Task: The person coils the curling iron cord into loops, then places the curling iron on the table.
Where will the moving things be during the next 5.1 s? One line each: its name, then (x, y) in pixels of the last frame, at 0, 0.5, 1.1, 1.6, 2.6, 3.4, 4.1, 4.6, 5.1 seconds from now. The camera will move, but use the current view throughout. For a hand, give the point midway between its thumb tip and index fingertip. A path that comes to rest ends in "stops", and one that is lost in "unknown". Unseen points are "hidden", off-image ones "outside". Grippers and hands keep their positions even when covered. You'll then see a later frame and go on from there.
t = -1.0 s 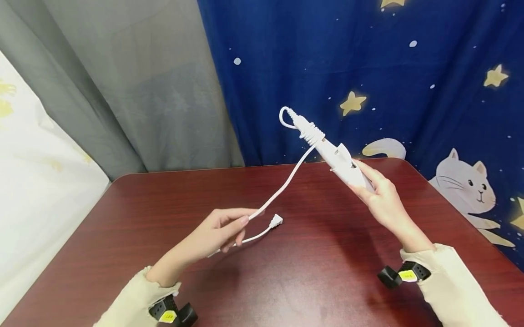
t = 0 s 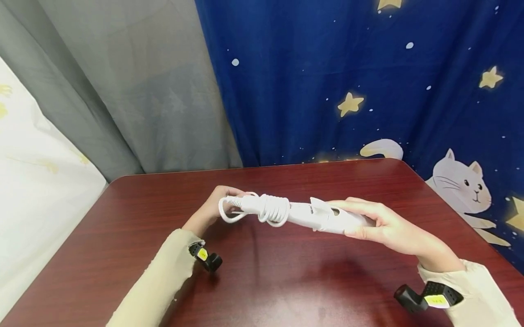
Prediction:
white curling iron with cord: (300, 213) (285, 242) (282, 276) (282, 244) (295, 176) (309, 161) (291, 189) (281, 228) (275, 252)
left hand: (243, 200) (249, 200) (245, 174) (243, 168) (255, 201) (240, 215) (249, 208) (249, 195) (246, 187)
right hand: (332, 219) (325, 240) (310, 259) (307, 239) (314, 187) (331, 175) (319, 199) (314, 228) (303, 246)

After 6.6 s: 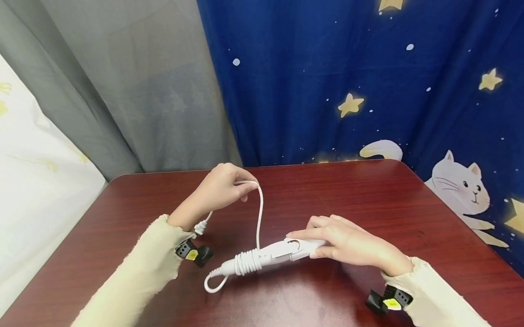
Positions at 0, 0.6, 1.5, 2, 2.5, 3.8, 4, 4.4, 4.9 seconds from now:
white curling iron with cord: (273, 255) (287, 205) (324, 156) (314, 170) (296, 215) (285, 257) (289, 242) (292, 217) (307, 180)
left hand: (254, 188) (269, 209) (248, 226) (243, 216) unknown
right hand: (296, 247) (306, 210) (344, 173) (342, 185) (328, 216) (308, 249) (310, 239) (314, 219) (327, 191)

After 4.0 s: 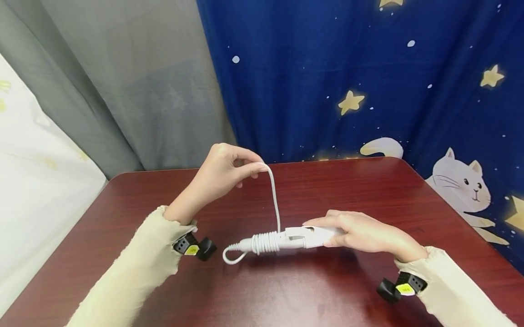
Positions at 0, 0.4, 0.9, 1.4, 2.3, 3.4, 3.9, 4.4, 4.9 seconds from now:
white curling iron with cord: (288, 240) (292, 215) (307, 178) (319, 162) (286, 221) (277, 245) (284, 207) (287, 193) (274, 217)
left hand: (262, 170) (270, 178) (267, 202) (260, 219) (247, 217) (250, 206) (256, 213) (256, 227) (257, 245)
right hand: (309, 237) (313, 217) (326, 190) (341, 176) (314, 225) (301, 242) (306, 213) (308, 201) (299, 218)

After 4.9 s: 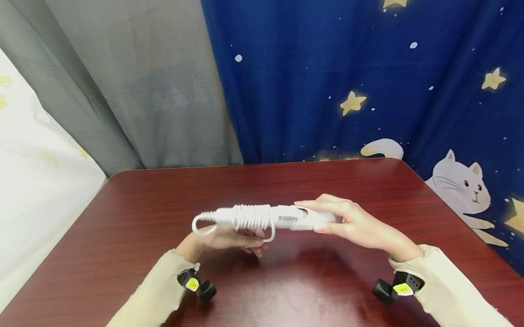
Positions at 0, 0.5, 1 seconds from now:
white curling iron with cord: (276, 217) (275, 239) hidden
left hand: (259, 245) (248, 236) unknown
right hand: (302, 218) (297, 234) unknown

